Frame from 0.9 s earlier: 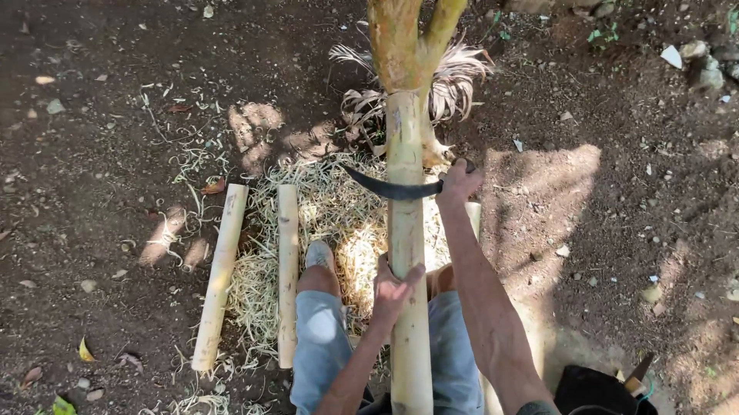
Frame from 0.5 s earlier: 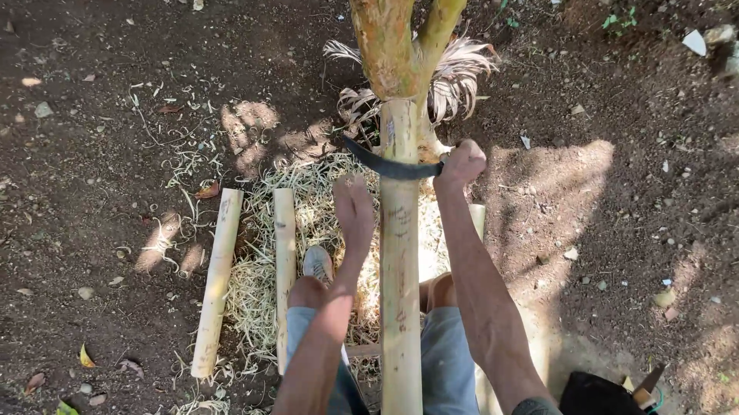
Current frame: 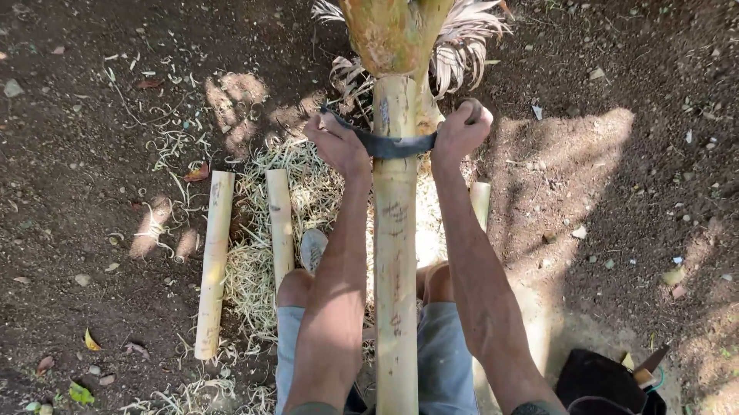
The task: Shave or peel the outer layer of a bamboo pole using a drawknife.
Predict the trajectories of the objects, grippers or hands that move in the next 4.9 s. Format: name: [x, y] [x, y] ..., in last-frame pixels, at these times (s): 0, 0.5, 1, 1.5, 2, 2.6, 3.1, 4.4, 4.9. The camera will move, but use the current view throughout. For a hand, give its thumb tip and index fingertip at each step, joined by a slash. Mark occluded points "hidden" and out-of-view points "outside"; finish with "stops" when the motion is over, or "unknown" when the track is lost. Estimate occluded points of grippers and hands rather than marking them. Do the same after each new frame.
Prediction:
curved black sickle knife: [396, 148] [396, 134] [397, 104] [395, 111] [395, 144] [399, 106] [396, 161] [399, 101] [391, 168]
left hand: [326, 117]/[323, 119] [330, 109]/[340, 115] [343, 82]/[343, 87] [339, 88]/[336, 90] [329, 111]/[337, 121] [335, 76]/[341, 81] [327, 130]/[341, 139] [337, 84]/[339, 83] [326, 147]/[338, 151]
right hand: [468, 103]/[462, 111] [464, 88]/[456, 93] [463, 57]/[455, 63] [456, 71]/[448, 74] [456, 104]/[448, 108] [456, 64]/[456, 72] [458, 113]/[453, 116] [460, 61]/[454, 63] [453, 112]/[455, 113]

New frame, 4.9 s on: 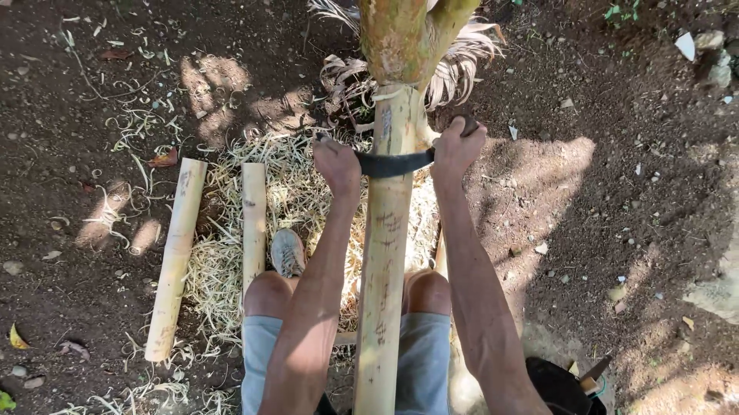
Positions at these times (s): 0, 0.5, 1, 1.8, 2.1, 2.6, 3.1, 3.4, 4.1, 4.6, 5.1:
curved black sickle knife: [395, 165] [398, 122] [399, 107] [394, 166] [395, 141] [397, 110] [397, 102] [396, 105] [397, 188] [414, 166] [426, 177]
left hand: [332, 137]/[344, 142] [348, 103]/[345, 101] [340, 76]/[342, 84] [339, 151]/[343, 153] [335, 122]/[343, 126] [348, 87]/[341, 86] [341, 76]/[341, 75] [325, 61]/[337, 72] [333, 165]/[347, 171] [349, 140]/[364, 151] [360, 142]/[374, 158]
right hand: [461, 117]/[462, 118] [467, 71]/[463, 78] [475, 62]/[468, 69] [455, 120]/[461, 122] [461, 94]/[464, 98] [468, 58]/[465, 64] [472, 55]/[467, 65] [477, 54]/[475, 59] [466, 129]/[472, 128] [490, 109]/[494, 110] [494, 119]/[504, 116]

